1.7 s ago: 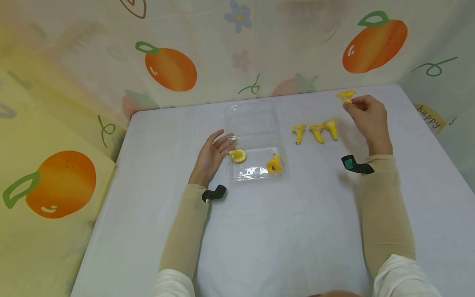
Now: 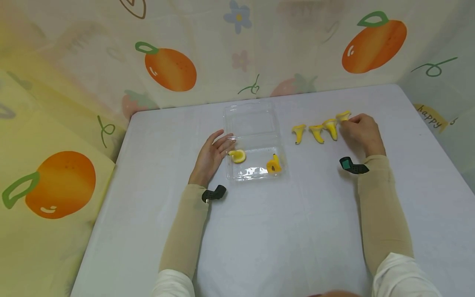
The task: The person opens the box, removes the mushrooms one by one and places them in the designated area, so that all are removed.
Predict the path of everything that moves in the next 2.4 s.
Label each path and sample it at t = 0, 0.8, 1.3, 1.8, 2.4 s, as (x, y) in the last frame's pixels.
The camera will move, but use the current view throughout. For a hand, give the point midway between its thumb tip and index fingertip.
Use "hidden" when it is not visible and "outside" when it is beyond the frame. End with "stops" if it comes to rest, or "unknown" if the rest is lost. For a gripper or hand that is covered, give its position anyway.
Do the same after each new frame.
yellow mushroom: (344, 118) (342, 123) (341, 124) stops
right hand: (340, 123) (339, 131) (339, 130) (343, 115) (330, 107)

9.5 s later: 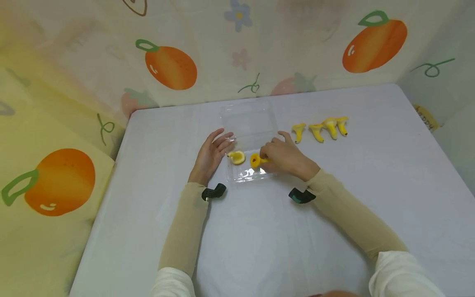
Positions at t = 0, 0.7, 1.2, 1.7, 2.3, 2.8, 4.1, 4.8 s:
yellow mushroom with dark-centered cap: hidden (258, 154) (260, 150) (263, 149) (267, 145) (274, 141) (284, 135) (290, 133)

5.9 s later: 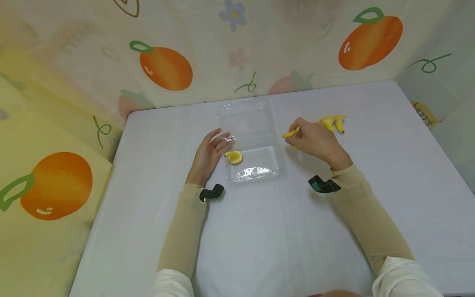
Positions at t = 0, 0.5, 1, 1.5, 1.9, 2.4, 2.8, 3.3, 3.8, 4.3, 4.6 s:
yellow mushroom with dark-centered cap: (292, 134) (295, 140) (297, 143) (297, 146) (298, 148) (298, 149) (298, 150) (297, 152) (290, 152) stops
right hand: (284, 137) (286, 140) (290, 141) (292, 143) (292, 146) (292, 147) (291, 148) (293, 147) (292, 142) (290, 131) (290, 128)

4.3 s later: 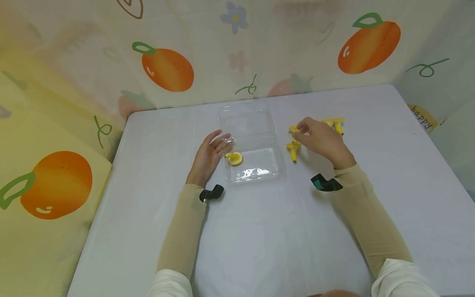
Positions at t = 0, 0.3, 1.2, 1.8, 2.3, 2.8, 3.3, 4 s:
right hand: (291, 132) (290, 129) (266, 128) (248, 136) (236, 143) (229, 150) (225, 155) (228, 160)

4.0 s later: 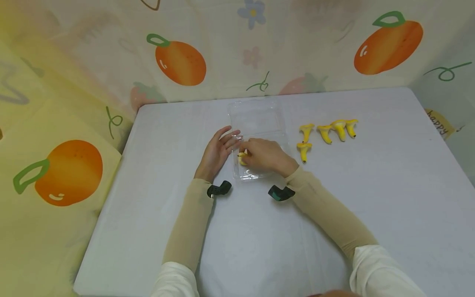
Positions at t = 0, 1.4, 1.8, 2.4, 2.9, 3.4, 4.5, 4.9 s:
yellow mushroom with pale underside: (242, 156) (247, 141) (250, 134) (252, 131) (259, 131) (267, 134) (285, 131) (293, 130)
right hand: (238, 158) (248, 155) (245, 149) (248, 148) (255, 148) (262, 151) (280, 147) (287, 147)

